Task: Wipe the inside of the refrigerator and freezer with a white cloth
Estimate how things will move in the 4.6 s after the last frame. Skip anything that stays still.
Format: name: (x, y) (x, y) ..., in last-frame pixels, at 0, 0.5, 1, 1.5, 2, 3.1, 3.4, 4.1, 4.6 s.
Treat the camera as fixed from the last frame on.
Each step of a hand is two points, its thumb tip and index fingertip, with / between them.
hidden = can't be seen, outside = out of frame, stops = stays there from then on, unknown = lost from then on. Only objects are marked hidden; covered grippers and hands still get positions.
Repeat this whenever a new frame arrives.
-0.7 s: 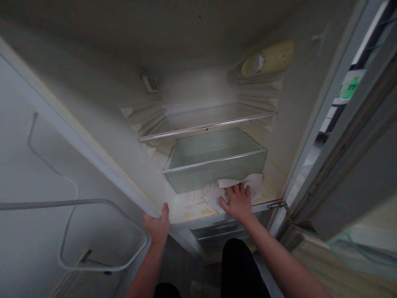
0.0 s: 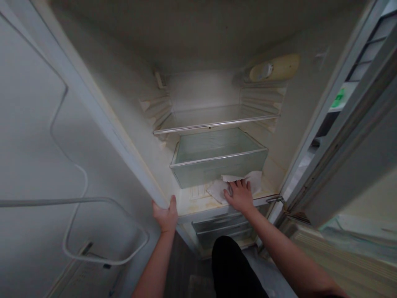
white cloth: (234, 185) (233, 188) (231, 189) (224, 193) (223, 193) (226, 188) (235, 177) (229, 181) (238, 199)
left hand: (174, 197)/(163, 197) (174, 198)/(163, 197) (175, 198)/(165, 194) (175, 198)/(165, 195) (175, 199)/(166, 195) (175, 199)/(166, 195) (176, 199)/(165, 195) (176, 199)/(165, 195) (177, 216)/(148, 209)
right hand: (226, 191)/(230, 184) (223, 194)/(228, 185) (220, 198)/(222, 187) (215, 202)/(221, 187) (213, 203)/(221, 188) (220, 192)/(218, 186) (240, 177)/(234, 176) (233, 178)/(228, 176) (243, 194)/(234, 194)

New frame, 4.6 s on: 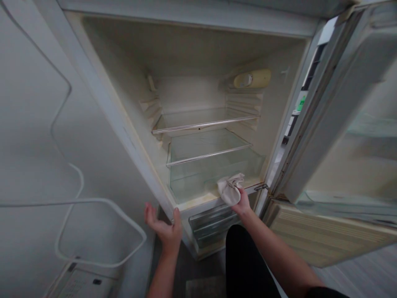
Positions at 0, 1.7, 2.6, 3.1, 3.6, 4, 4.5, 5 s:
white cloth: (230, 189) (205, 136) hidden hidden (258, 204) (219, 219) (197, 199) (180, 184)
clear green-tinted crisper drawer: (213, 169) (214, 195) (215, 192) (217, 192) (217, 190) (215, 190) stops
left hand: (177, 208)/(149, 205) (212, 244)/(213, 236) (212, 242)/(208, 248) (211, 241)/(207, 245) (212, 241)/(207, 246) (211, 240)/(207, 243) (211, 243)/(209, 245) (214, 246)/(212, 245)
right hand: (234, 184)/(227, 185) (208, 151)/(196, 145) unknown

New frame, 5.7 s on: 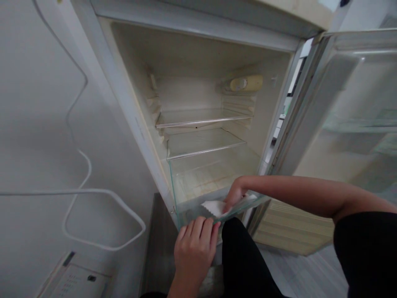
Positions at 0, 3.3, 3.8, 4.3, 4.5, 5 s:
white cloth: (221, 206) (205, 221) (235, 206) (240, 205) (243, 204) (244, 209)
left hand: (216, 225)/(213, 226) (217, 228)/(212, 232) (218, 227)/(213, 231) (218, 226)/(212, 231) (217, 226)/(211, 231) (217, 224)/(216, 217)
right hand: (225, 217)/(228, 217) (200, 231)/(185, 224) (229, 217)/(227, 220) unknown

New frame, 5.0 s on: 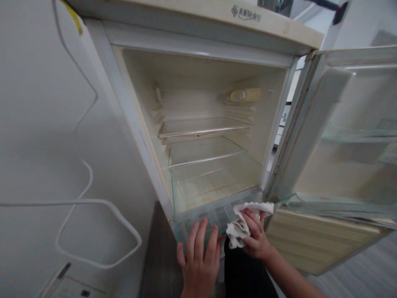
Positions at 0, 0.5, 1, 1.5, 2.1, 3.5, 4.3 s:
white cloth: (246, 221) (254, 215) (228, 175) (202, 182) (179, 179) (233, 182) (190, 200)
clear green-tinted crisper drawer: (214, 194) (217, 193) (211, 168) (208, 161) stops
left hand: (217, 238)/(216, 230) (210, 226)/(213, 213) (204, 193)/(201, 178) (190, 186)/(188, 175) (169, 183)/(146, 175) stops
right hand: (244, 238)/(239, 238) (249, 228)/(240, 224) (227, 191)/(220, 180) (205, 187)/(199, 177) (187, 183)/(181, 172) (230, 184)/(232, 179) (180, 212)/(182, 198)

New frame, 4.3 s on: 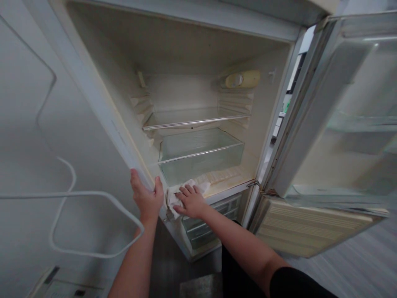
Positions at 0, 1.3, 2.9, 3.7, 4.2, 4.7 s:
white cloth: (184, 195) (231, 175) (207, 208) (213, 226) (211, 249) (216, 180)
left hand: (159, 180)/(132, 171) (160, 180)/(133, 171) (210, 218)/(194, 195) (218, 225)/(221, 224) (262, 284)/(255, 254) outside/(249, 278)
right hand: (174, 209)/(176, 194) (227, 179)/(232, 170) (222, 216)/(218, 201) (212, 247)/(206, 244) unknown

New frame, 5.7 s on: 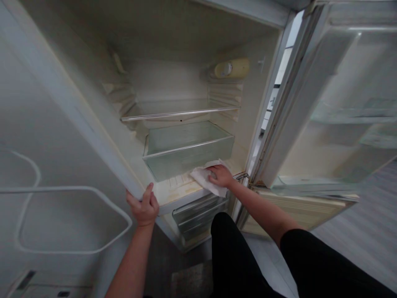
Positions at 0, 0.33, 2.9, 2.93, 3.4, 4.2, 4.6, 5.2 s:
white cloth: (209, 178) (210, 177) (272, 245) (274, 245) (285, 203) (309, 114) (310, 117) (306, 117)
refrigerator door with clear shelves: (329, 112) (329, 112) (329, 112) (329, 112) (324, 118) (349, 120) (340, 121) (337, 120)
left hand: (155, 192)/(150, 185) (154, 192)/(149, 185) (292, 264)/(290, 255) (295, 261)/(293, 254) (304, 192)/(296, 183) (296, 197)/(287, 193) stops

